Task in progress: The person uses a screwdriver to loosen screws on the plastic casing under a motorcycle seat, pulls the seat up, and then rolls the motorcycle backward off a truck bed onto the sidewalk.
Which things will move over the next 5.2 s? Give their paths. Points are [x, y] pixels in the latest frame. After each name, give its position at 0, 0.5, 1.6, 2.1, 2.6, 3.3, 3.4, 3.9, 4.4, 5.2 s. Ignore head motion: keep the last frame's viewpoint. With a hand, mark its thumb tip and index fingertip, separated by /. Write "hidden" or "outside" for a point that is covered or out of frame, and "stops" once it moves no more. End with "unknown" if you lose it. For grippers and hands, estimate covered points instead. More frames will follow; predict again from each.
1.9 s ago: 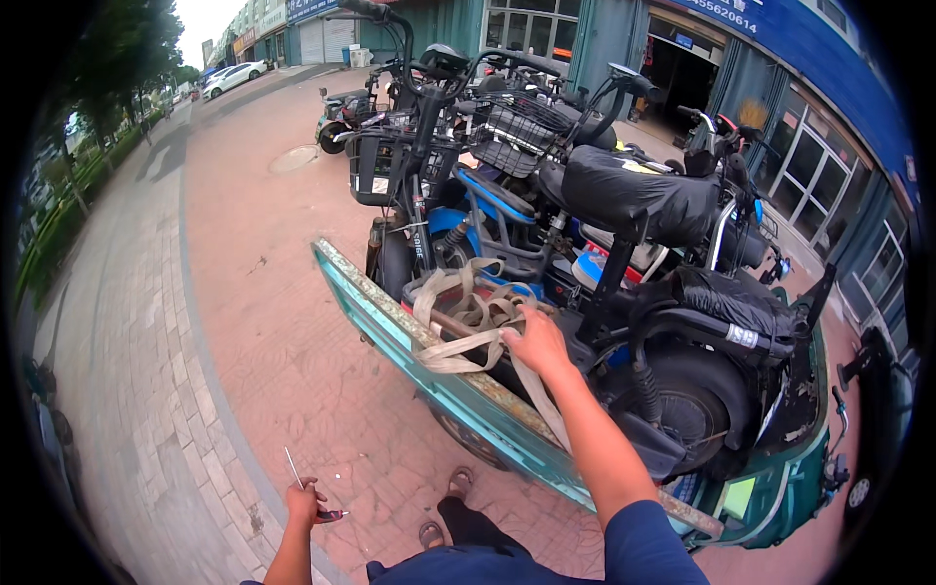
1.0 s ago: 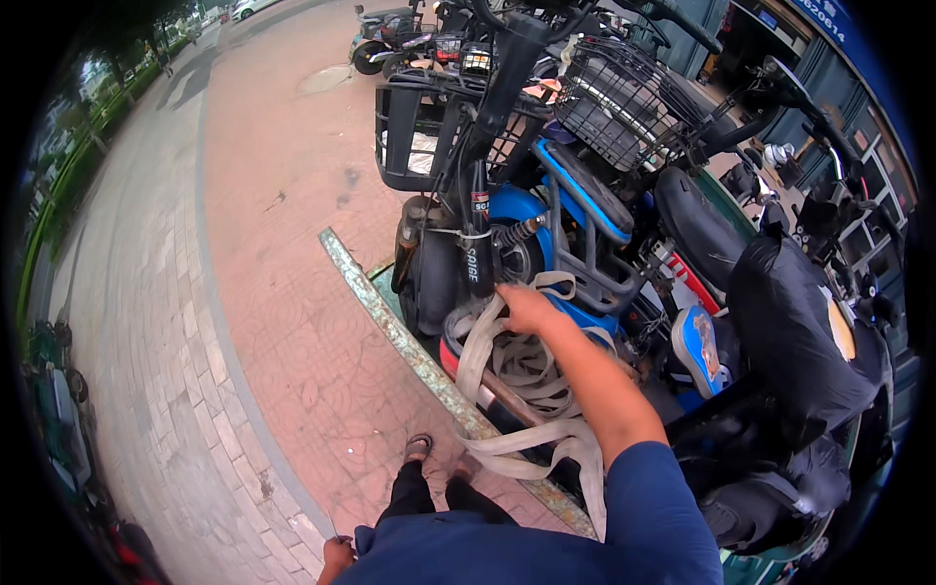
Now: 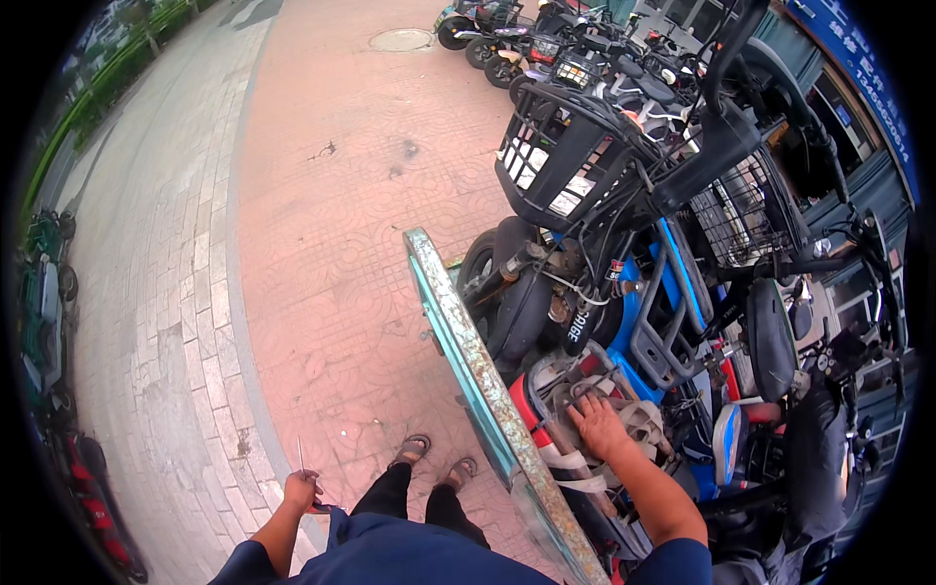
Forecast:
beige webbing strap bundle: [603, 424] [617, 441] outside [495, 510] [475, 488] stops
screwdriver with red and black handle: [310, 497] [317, 530] [440, 486] [455, 557] outside outside outside hidden hidden hidden
left hand: [312, 478]/[318, 477] [311, 508]/[316, 509] [467, 465]/[477, 461] [482, 538]/[491, 534] outside/[577, 584] outside outside [750, 577]/[795, 538] [751, 578]/[795, 540] [781, 561]/[794, 544]
right hand: [584, 427]/[569, 404] [588, 444]/[584, 431] outside outside outside outside outside unknown

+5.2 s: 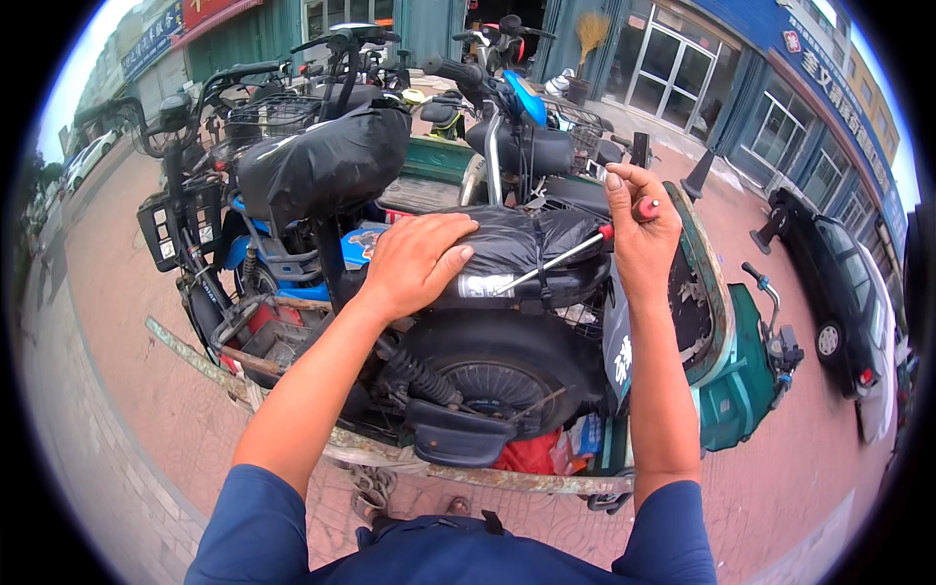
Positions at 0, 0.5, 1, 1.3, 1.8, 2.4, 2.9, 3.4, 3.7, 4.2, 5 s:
screwdriver with red and black handle: [604, 234] [598, 222] [599, 216] [627, 288] [640, 287] [610, 308] [586, 330] [583, 343] [493, 392] [556, 377] [595, 314]
left hand: [464, 252]/[469, 225] [470, 252]/[469, 227] [487, 254]/[480, 235] [486, 255]/[479, 236] [482, 260]/[479, 234] [480, 257]/[476, 232] [469, 247]/[470, 233] [470, 249]/[477, 237] [466, 245]/[482, 238] [472, 259]/[474, 236] [456, 260]/[463, 235]
right hand: [610, 178]/[611, 172] [655, 179]/[635, 177] [656, 182]/[634, 197] [707, 306]/[671, 298] [688, 266]/[664, 275] [621, 264]/[619, 292] [610, 306]/[604, 323] [611, 322]/[599, 336] [515, 382]/[503, 407] [564, 364]/[568, 358] [604, 283]/[596, 276]

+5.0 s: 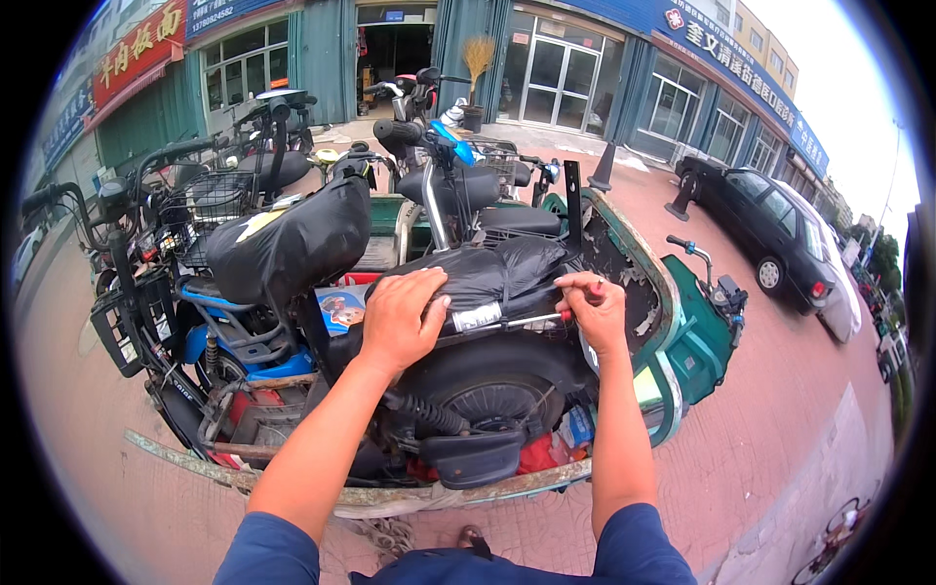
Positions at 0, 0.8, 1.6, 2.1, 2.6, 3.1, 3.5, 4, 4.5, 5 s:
screwdriver with red and black handle: [565, 314] [564, 311] [561, 321] [556, 307] [562, 326] [563, 313] [570, 307] [566, 315] [565, 325] [574, 332]
left hand: [442, 302]/[441, 278] [420, 318]/[398, 276] [423, 326]/[398, 281] [481, 333]/[461, 285] [480, 335]/[466, 276] [472, 343]/[463, 277] [474, 336]/[470, 279] [473, 337]/[468, 285] [469, 334]/[465, 280] [478, 346]/[470, 279]
right hand: [565, 287]/[557, 284] [559, 294]/[554, 289] [566, 294]/[568, 282] [558, 272]/[567, 252] [572, 291]/[570, 289] [567, 275]/[565, 266] [571, 275]/[568, 270] [570, 274]/[570, 268] [574, 289]/[573, 283] [591, 290]/[583, 293]

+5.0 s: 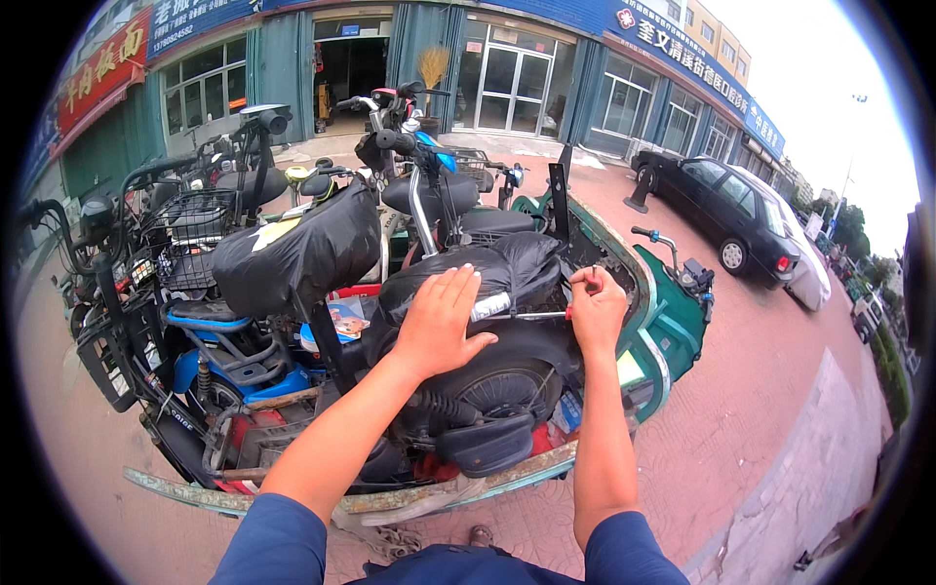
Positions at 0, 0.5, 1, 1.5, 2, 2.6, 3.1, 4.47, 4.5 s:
screwdriver with red and black handle: [570, 313] [561, 292] [561, 307] [567, 320] [572, 340] [528, 405] [523, 414] [518, 201] [517, 198]
flat seat cushion wrapped in black plastic: [480, 269] [480, 269] [480, 269] [480, 269] [480, 269] [480, 269] [467, 281] [452, 260] [451, 259]
right hand: [581, 274]/[574, 277] [557, 262]/[555, 260] [565, 273]/[564, 271] [577, 289]/[575, 286] [591, 307]/[586, 308] [559, 369]/[551, 371] [530, 376]/[540, 365] [518, 214]/[509, 190] [518, 211]/[508, 187]

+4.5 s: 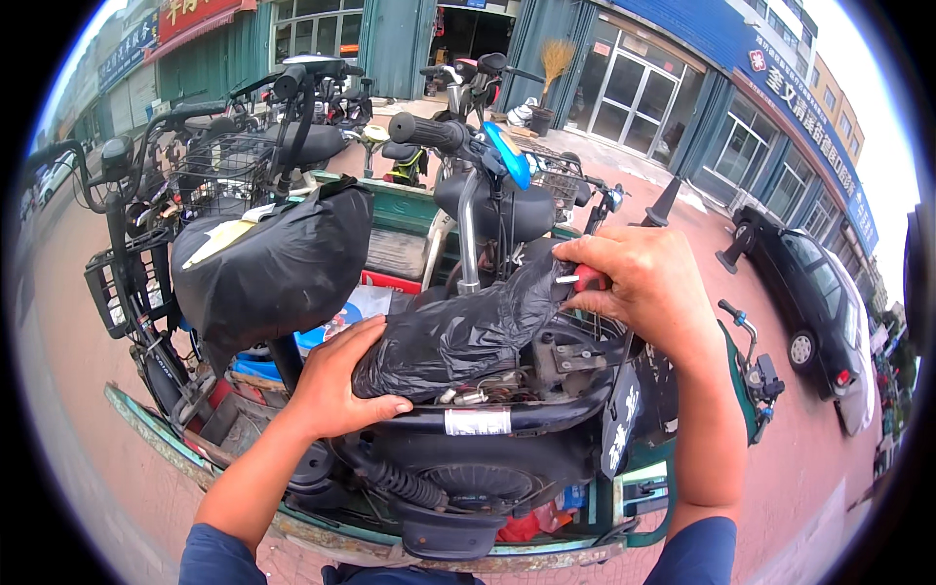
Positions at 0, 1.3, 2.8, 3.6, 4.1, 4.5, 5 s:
screwdriver with red and black handle: [585, 278] [563, 242] [517, 372] [541, 414] [512, 390] [516, 385] [519, 401]
flat seat cushion wrapped in black plastic: [461, 333] [455, 328] [457, 256] [458, 238] [460, 235] [469, 240] [459, 231]
left hand: [403, 411]/[379, 327] [391, 398]/[371, 331] [480, 250]/[442, 159] [471, 257]/[443, 166] [483, 249]/[446, 159] [478, 259]/[453, 170] [462, 252]/[434, 168]
right hand: [580, 298]/[576, 257] [546, 281]/[531, 219] [546, 360]/[538, 360] [556, 415]/[522, 402] [509, 398]/[494, 375] [517, 393]/[505, 384] [523, 401]/[503, 394]

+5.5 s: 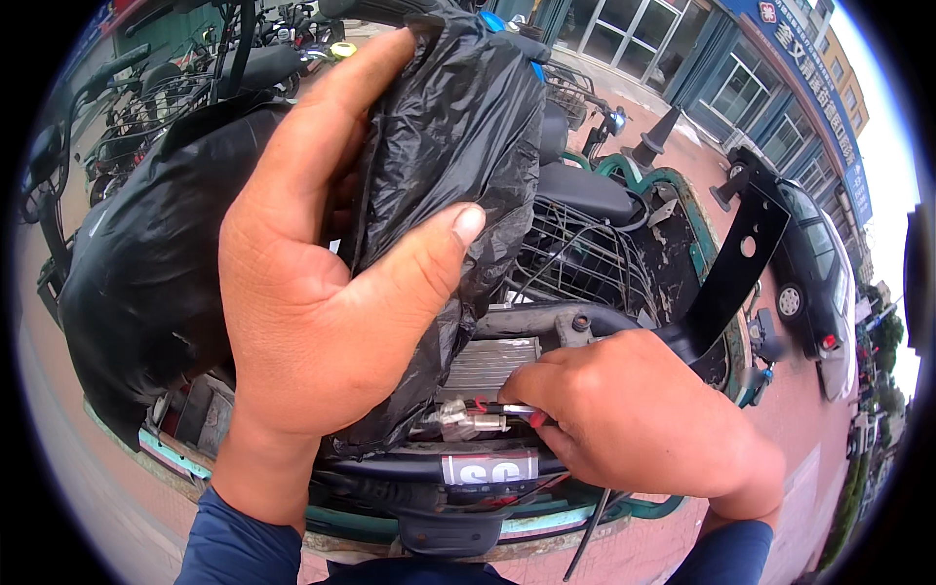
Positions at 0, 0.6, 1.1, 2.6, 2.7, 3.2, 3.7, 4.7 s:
screwdriver with red and black handle: [538, 418] [551, 360] [536, 388] outside outside outside outside outside
flat seat cushion wrapped in black plastic: [439, 205] [396, 198] [383, 201] [473, 342] stops
left hand: [468, 220]/[395, 44] [413, 206]/[346, 52] [418, 205]/[338, 57] outside/[414, 574] outside/[374, 575] outside/[216, 578] outside/[198, 580] [251, 582]/[278, 558]
right hand: [560, 422]/[532, 400] [570, 368]/[549, 349] [560, 396]/[537, 380] [477, 563]/[478, 549] [402, 578]/[403, 562] outside/[276, 583] outside outside

